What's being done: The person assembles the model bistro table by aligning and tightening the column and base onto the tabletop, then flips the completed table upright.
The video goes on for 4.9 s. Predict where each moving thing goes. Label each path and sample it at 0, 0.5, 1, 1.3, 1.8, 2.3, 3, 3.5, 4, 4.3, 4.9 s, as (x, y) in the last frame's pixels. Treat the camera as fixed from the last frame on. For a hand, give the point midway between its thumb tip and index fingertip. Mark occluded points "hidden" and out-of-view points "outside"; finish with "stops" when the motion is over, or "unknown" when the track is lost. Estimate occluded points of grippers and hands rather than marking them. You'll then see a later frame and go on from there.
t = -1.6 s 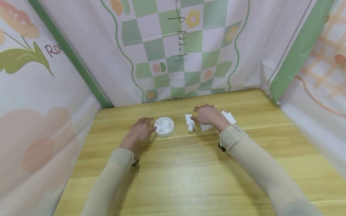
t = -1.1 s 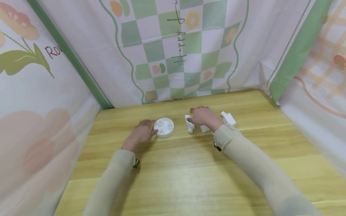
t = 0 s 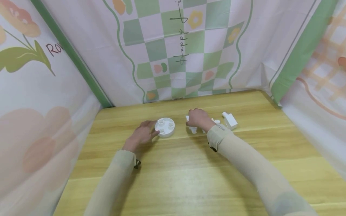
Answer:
white square table leg: (191, 124) (190, 123) (189, 121) (187, 118) (181, 116) (176, 115) (171, 117) (169, 119) stops
right hand: (197, 122) (196, 118) (196, 116) (194, 113) (190, 112) (184, 112) (179, 115) (177, 117) (175, 117) (176, 119) (175, 116)

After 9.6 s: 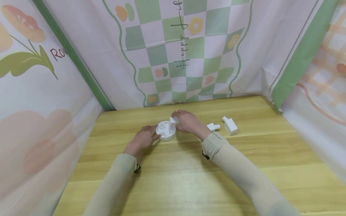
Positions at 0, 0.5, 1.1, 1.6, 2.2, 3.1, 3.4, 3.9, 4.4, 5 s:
right hand: (181, 121) (180, 122) (187, 119) (194, 119) (202, 121) (206, 123) (206, 124) (208, 126) (210, 130) (211, 131)

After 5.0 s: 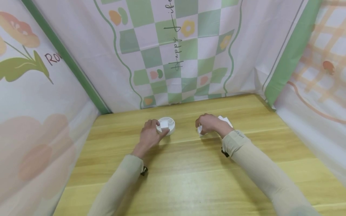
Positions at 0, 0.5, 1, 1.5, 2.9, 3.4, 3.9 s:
white square table leg: (203, 130) (203, 130) (201, 129) (201, 127) (186, 117) (177, 118) (174, 120)
right hand: (206, 131) (207, 130) (206, 128) (206, 125) (194, 115) (185, 116) (183, 118)

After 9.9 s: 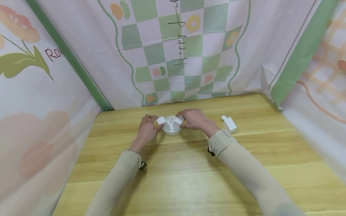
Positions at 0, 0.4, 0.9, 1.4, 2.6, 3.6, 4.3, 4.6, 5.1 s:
white square table leg: (162, 122) (162, 122) (161, 122) (161, 121) (161, 117) (162, 116) (164, 114) (166, 114) (168, 113)
white square table leg: (178, 122) (178, 123) (178, 123) (178, 122) (171, 126) (167, 126) (167, 125) (166, 125) (165, 124)
left hand: (168, 121) (168, 121) (168, 123) (168, 122) (166, 116) (175, 127) (173, 126) stops
right hand: (186, 121) (186, 122) (194, 118) (202, 117) (213, 116) (221, 116) (231, 119) (235, 120) (238, 126)

